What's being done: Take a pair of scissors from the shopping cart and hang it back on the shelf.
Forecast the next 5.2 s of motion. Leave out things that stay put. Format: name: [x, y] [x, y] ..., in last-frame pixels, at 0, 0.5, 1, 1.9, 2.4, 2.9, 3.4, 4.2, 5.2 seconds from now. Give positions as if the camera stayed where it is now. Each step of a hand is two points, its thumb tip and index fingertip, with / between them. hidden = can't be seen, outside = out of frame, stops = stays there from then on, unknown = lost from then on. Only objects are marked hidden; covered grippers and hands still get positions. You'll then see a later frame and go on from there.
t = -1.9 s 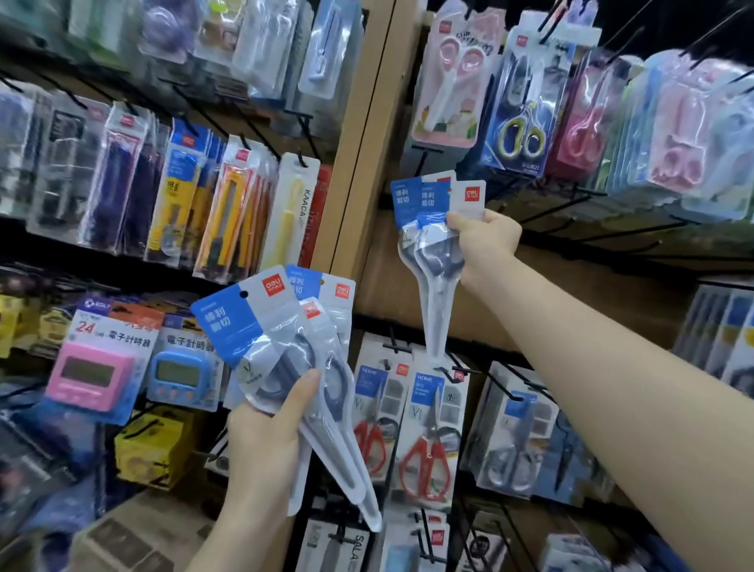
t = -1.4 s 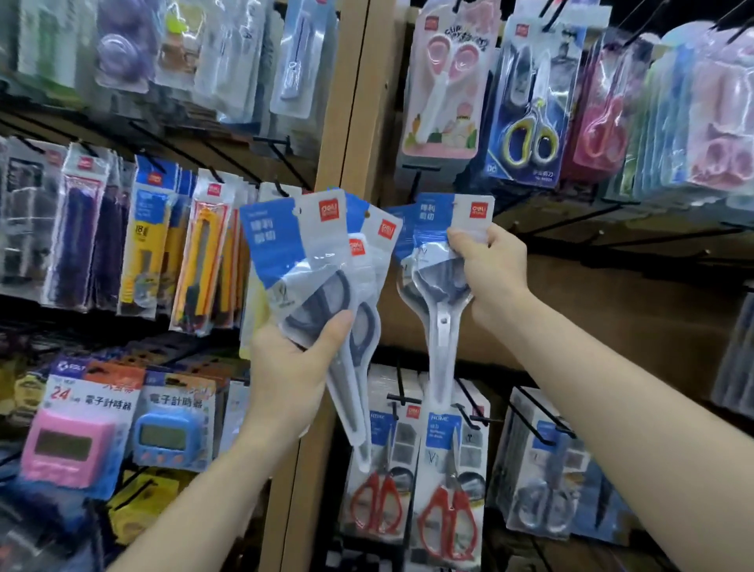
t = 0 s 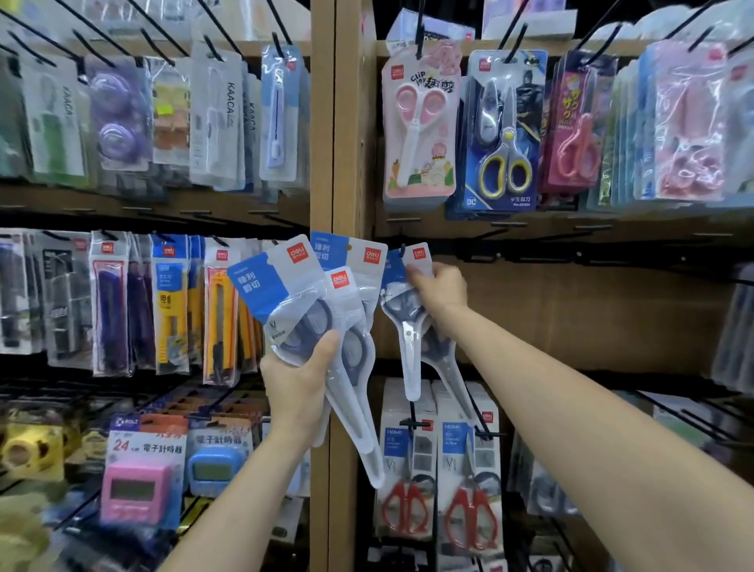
gray scissors in blue-white pack: [437, 344] [444, 358] [458, 335] [409, 313] [405, 310] [412, 306] hidden hidden hidden
gray scissors in blue-white pack: [357, 295] [362, 297] [364, 299] [363, 300] [364, 303] [378, 299] [382, 329] [420, 333] [418, 306]
gray scissors in blue-white pack: [350, 348] [352, 350] [355, 351] [351, 352] [350, 357] [373, 351] [433, 361] [459, 376] [448, 355]
gray scissors in blue-white pack: [300, 328] [299, 328] [302, 328] [302, 328] [300, 331] [323, 325] [469, 320] [518, 344] [512, 332]
left hand: [333, 329]/[314, 317] [336, 333]/[326, 327] [337, 330]/[325, 322] [330, 336]/[323, 323] [334, 336]/[323, 329] [359, 334]/[345, 320] [367, 338]/[385, 332] [415, 329]/[411, 332] [392, 294]/[381, 260]
right hand: [408, 264]/[409, 273] [448, 306]/[447, 308] [477, 262]/[476, 267] [419, 253]/[429, 244] [393, 306]/[391, 277] [347, 390]/[355, 326] [442, 364]/[447, 347] [469, 373]/[458, 353] [457, 356]/[455, 344]

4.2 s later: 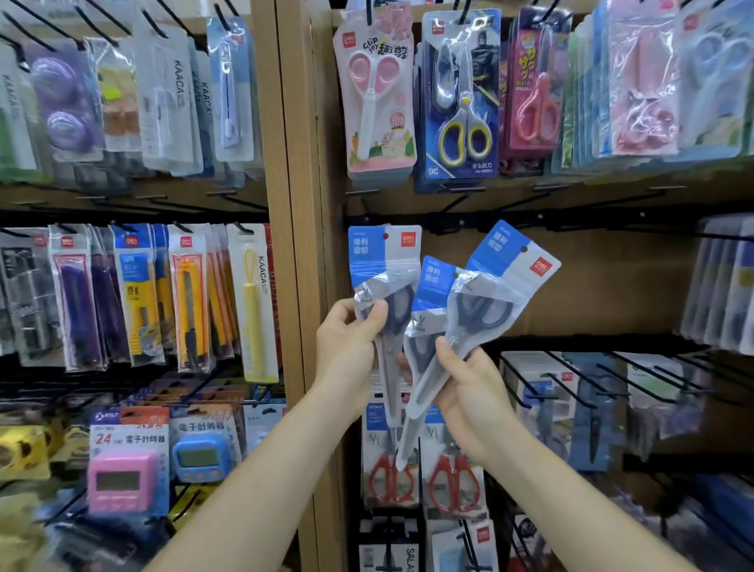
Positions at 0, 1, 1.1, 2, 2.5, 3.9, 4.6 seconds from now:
gray scissors in blue-white pack: [386, 304] [384, 278] [384, 278] [374, 276] hidden hidden hidden
gray scissors in blue-white pack: [429, 344] [419, 325] [418, 325] [417, 340] [384, 304] [382, 289] hidden
gray scissors in blue-white pack: [484, 309] [480, 298] [480, 298] [478, 304] [443, 287] [452, 308] [398, 316]
left hand: [382, 301]/[379, 304] [357, 268]/[346, 236] [356, 269]/[342, 237] [402, 254]/[413, 234] [371, 234]/[363, 223] [368, 279]/[370, 257] [371, 236]/[372, 232]
right hand: [438, 341]/[428, 322] [427, 326]/[426, 315] [427, 326]/[426, 316] [437, 342]/[423, 331] [409, 320]/[399, 323] [437, 334]/[423, 339] [392, 257]/[389, 250]

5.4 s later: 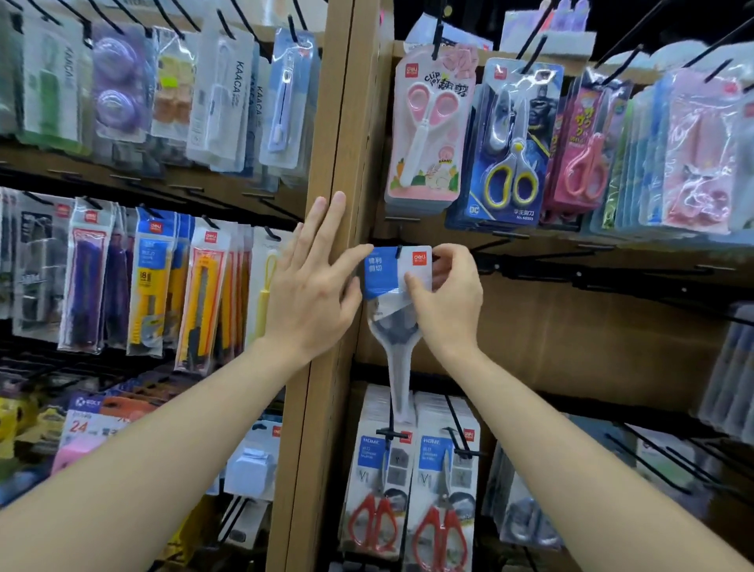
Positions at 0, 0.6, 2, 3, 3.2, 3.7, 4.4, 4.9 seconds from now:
left hand: [354, 274]/[365, 246] [347, 273]/[348, 216] outside outside outside outside outside outside
right hand: [413, 273]/[432, 256] [385, 316]/[383, 284] outside outside outside outside outside outside

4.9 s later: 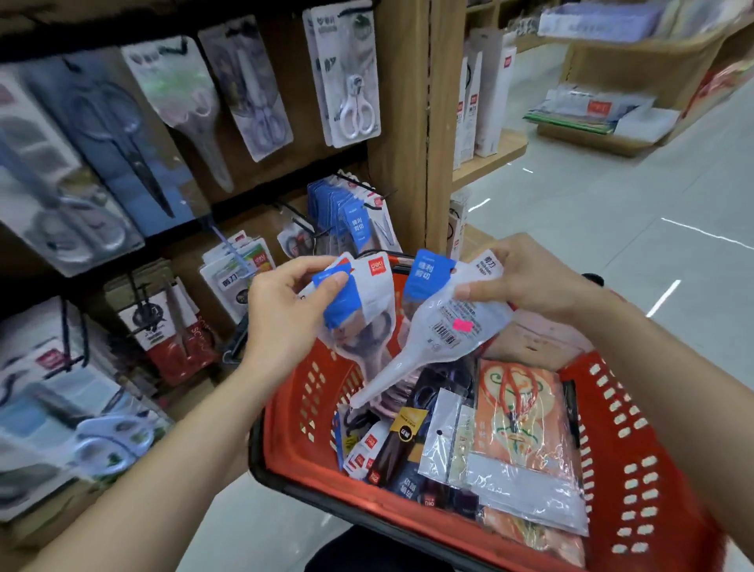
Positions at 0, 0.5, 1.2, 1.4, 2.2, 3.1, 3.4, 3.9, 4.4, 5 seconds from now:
gray scissors in blue-white pack: [448, 328] [245, 263] outside outside outside hidden hidden hidden hidden hidden
gray scissors in blue-white pack: [418, 309] [190, 265] outside outside outside hidden hidden hidden hidden hidden
gray scissors in blue-white pack: [360, 330] [62, 281] outside outside outside hidden hidden hidden hidden hidden
gray scissors in blue-white pack: [333, 313] [45, 266] hidden hidden hidden hidden hidden hidden hidden hidden
left hand: [337, 272]/[341, 258] [58, 164]/[30, 137] outside outside outside unknown
right hand: [458, 294]/[460, 282] [250, 206]/[238, 183] outside outside outside unknown

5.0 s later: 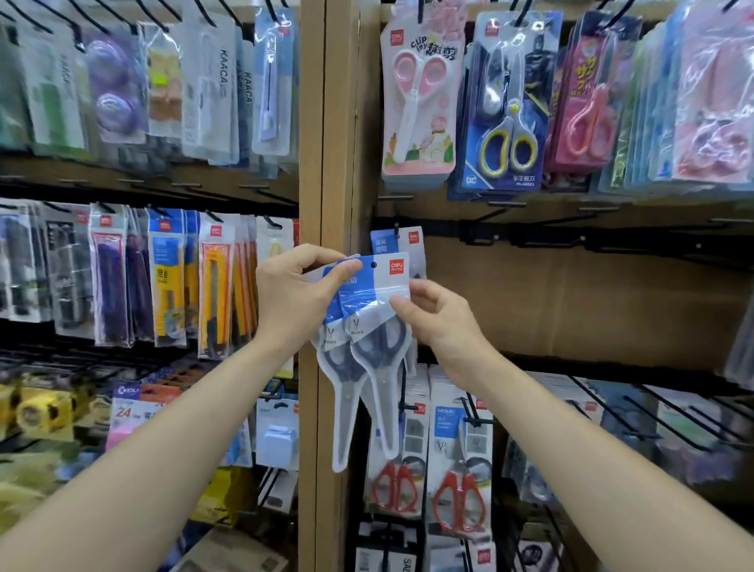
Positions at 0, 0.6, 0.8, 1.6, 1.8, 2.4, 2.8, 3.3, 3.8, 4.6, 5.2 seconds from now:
gray scissors in blue-white pack: [381, 337] [391, 330] [408, 315] [431, 280] [433, 283] [406, 287] hidden hidden hidden hidden hidden
gray scissors in blue-white pack: [343, 354] [351, 340] [362, 325] [369, 323] [364, 324] [346, 337] [373, 320] [412, 294] [402, 292] [406, 283] hidden
gray scissors in blue-white pack: hidden [328, 301] [331, 300] [342, 298] [342, 298] [330, 303] [338, 306] [350, 317] [348, 318] [366, 308] [410, 303]
left hand: [354, 261]/[347, 257] [344, 265]/[343, 258] [352, 254]/[347, 251] [339, 258]/[334, 263] [340, 258]/[335, 263] [345, 260]/[335, 260] [350, 252]/[342, 244] [342, 251]/[331, 265] [341, 251]/[329, 264] [366, 236]/[358, 249] [346, 263]/[335, 202]
right hand: [390, 298]/[389, 286] [385, 298]/[379, 288] [407, 284]/[404, 273] [405, 233]/[412, 248] [403, 236]/[413, 252] [426, 247]/[434, 254] [394, 277]/[388, 277] [412, 230]/[415, 246] [407, 237]/[409, 250] [342, 342]/[375, 279] [415, 267]/[411, 259]

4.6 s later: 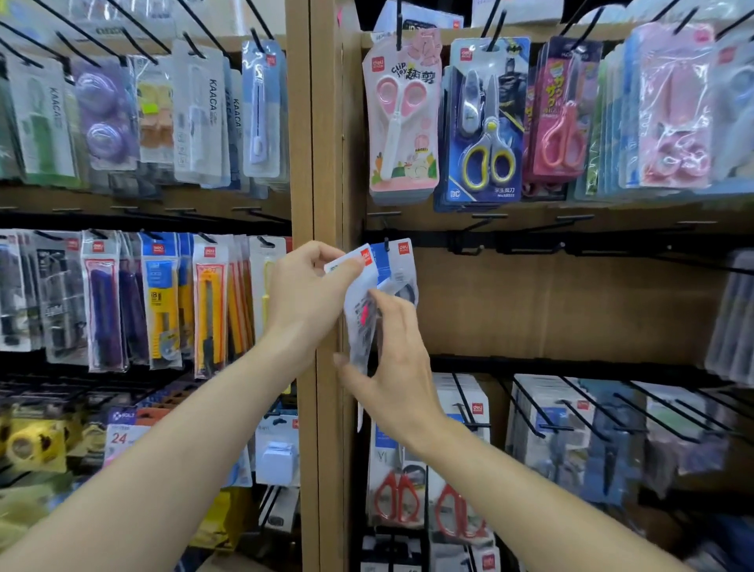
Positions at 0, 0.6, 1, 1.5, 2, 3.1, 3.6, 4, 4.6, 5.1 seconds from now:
gray scissors in blue-white pack: [360, 321] [403, 314] [401, 313] [396, 310] [386, 305] [386, 300] [386, 300] hidden hidden hidden
left hand: [358, 252]/[350, 264] [339, 278]/[326, 220] [350, 279]/[349, 239] [345, 284]/[350, 252] [342, 286]/[349, 256] [336, 288]/[346, 260] [519, 476]/[525, 467] outside outside outside
right hand: [339, 355]/[368, 292] [406, 279]/[401, 272] [399, 258]/[394, 270] [396, 258]/[393, 272] [371, 320]/[379, 282] [415, 337]/[413, 301] [569, 491]/[556, 451] outside outside outside

